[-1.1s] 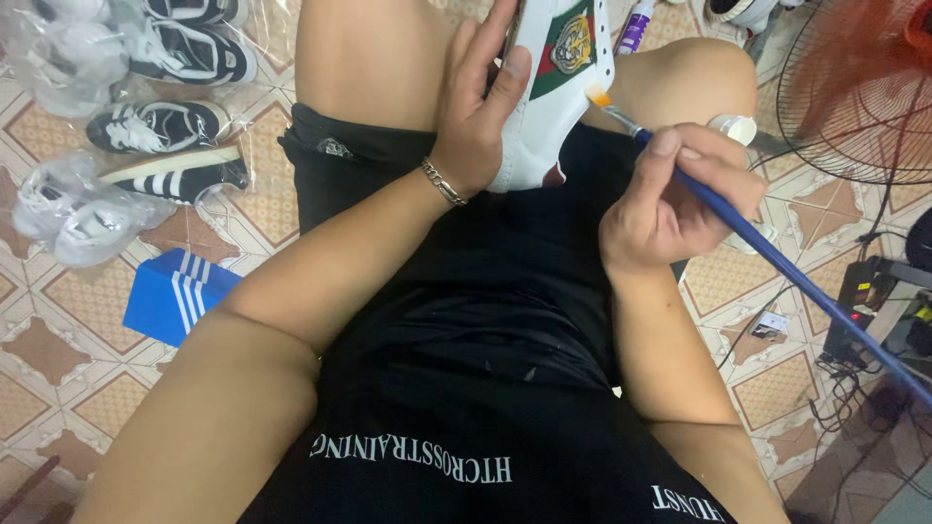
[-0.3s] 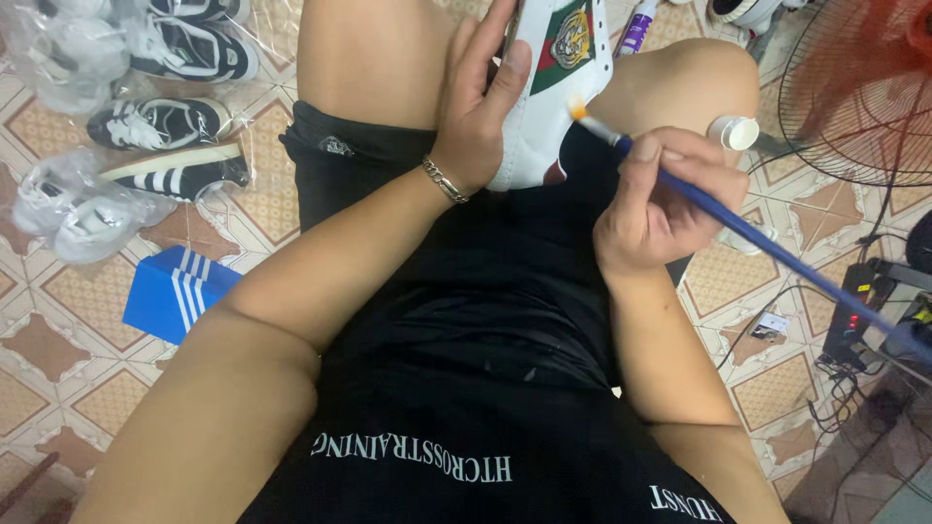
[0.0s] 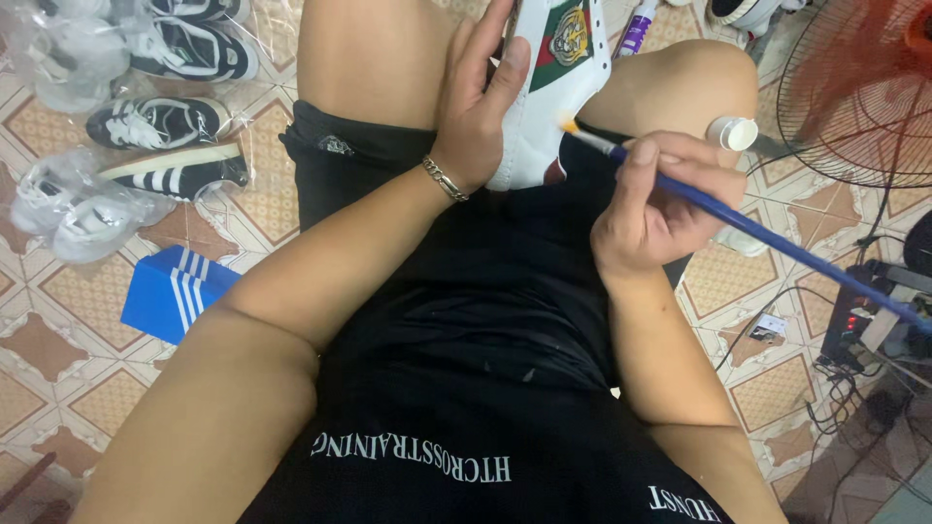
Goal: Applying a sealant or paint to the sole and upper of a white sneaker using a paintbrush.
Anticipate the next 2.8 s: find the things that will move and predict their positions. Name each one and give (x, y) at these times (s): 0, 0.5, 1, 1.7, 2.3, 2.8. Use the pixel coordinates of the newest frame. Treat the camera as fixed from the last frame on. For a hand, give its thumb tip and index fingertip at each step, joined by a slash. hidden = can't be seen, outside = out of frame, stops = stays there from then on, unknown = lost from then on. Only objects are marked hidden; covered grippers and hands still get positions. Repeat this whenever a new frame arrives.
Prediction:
blue-handled paintbrush: (754, 230) (746, 231) (727, 231) (699, 270) (697, 267) (731, 248)
right hand: (651, 145)/(671, 167) (640, 144)/(663, 165) (628, 152)/(656, 169) (601, 173)/(628, 190) (599, 172)/(628, 190) (623, 175)/(652, 188)

